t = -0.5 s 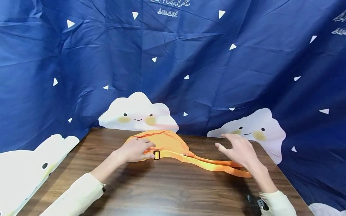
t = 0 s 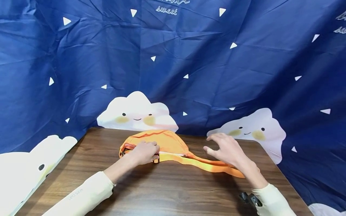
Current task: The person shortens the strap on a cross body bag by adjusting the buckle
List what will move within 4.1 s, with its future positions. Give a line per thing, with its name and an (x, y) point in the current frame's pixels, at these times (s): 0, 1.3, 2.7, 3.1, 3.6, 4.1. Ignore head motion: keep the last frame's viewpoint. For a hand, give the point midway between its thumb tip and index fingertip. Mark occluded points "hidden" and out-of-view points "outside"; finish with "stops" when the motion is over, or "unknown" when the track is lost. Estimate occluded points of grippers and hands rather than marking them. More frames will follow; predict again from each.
orange cross body bag with strap: (161, 144) (172, 143) stops
left hand: (161, 157) (174, 147) (176, 149) (175, 148) (176, 152) (176, 152)
right hand: (209, 144) (178, 151) (181, 147) (183, 148) (181, 149) (180, 150)

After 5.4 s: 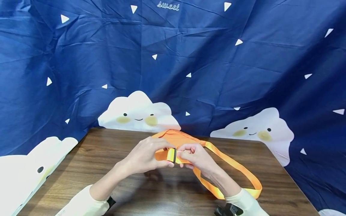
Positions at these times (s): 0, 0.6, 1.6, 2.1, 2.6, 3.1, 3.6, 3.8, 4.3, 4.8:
orange cross body bag with strap: (176, 146) (175, 147) (172, 151) stops
left hand: (178, 158) (177, 156) (180, 156) (180, 153) (177, 148) (176, 147) (179, 149) (178, 150) (179, 152) (177, 148)
right hand: (180, 156) (180, 153) (186, 143) (182, 146) (190, 138) (191, 138) (182, 148) (184, 146) (185, 149) (187, 146)

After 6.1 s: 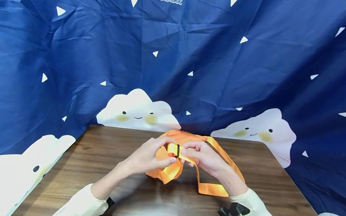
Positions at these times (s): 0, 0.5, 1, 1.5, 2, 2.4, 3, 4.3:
left hand: (180, 152) (179, 149) (180, 156) (182, 155) (185, 161) (185, 159) (184, 161) (187, 156)
right hand: (185, 152) (192, 150) (187, 153) (183, 157) (189, 147) (194, 144) (213, 136) (190, 155)

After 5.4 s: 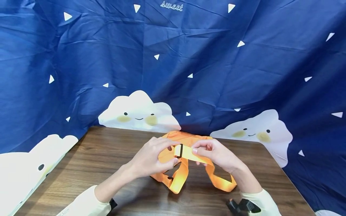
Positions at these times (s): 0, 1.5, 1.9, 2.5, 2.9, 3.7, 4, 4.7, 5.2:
left hand: (183, 153) (183, 156) (181, 153) (184, 155) (187, 160) (186, 162) (185, 161) (186, 153) (185, 155)
right hand: (195, 152) (189, 154) (192, 152) (187, 156) (192, 154) (196, 150) (207, 144) (192, 152) (193, 155)

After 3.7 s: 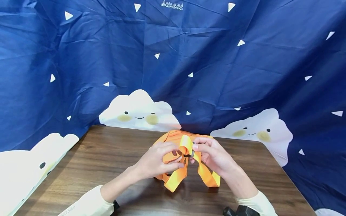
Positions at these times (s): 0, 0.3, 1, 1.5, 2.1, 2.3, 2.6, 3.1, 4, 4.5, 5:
left hand: (186, 160) (185, 160) (186, 152) (185, 154) (185, 156) (184, 155) (182, 155) (185, 157) (184, 158) (182, 154) (186, 157)
right hand: (196, 148) (207, 143) (192, 150) (193, 154) (188, 156) (190, 153) (195, 153) (190, 155) (190, 155) (193, 154) (187, 157)

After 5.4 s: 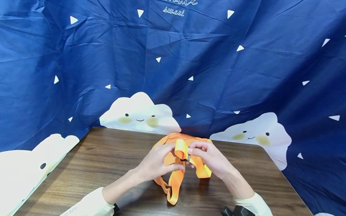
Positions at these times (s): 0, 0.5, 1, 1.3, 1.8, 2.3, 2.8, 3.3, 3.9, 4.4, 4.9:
left hand: (187, 159) (186, 159) (184, 156) (183, 157) (183, 153) (187, 158) (185, 158) (183, 159) stops
right hand: (192, 153) (199, 149) (208, 142) (213, 139) (199, 147) (190, 156) (195, 159) (191, 159) (193, 156) (192, 157) (192, 159)

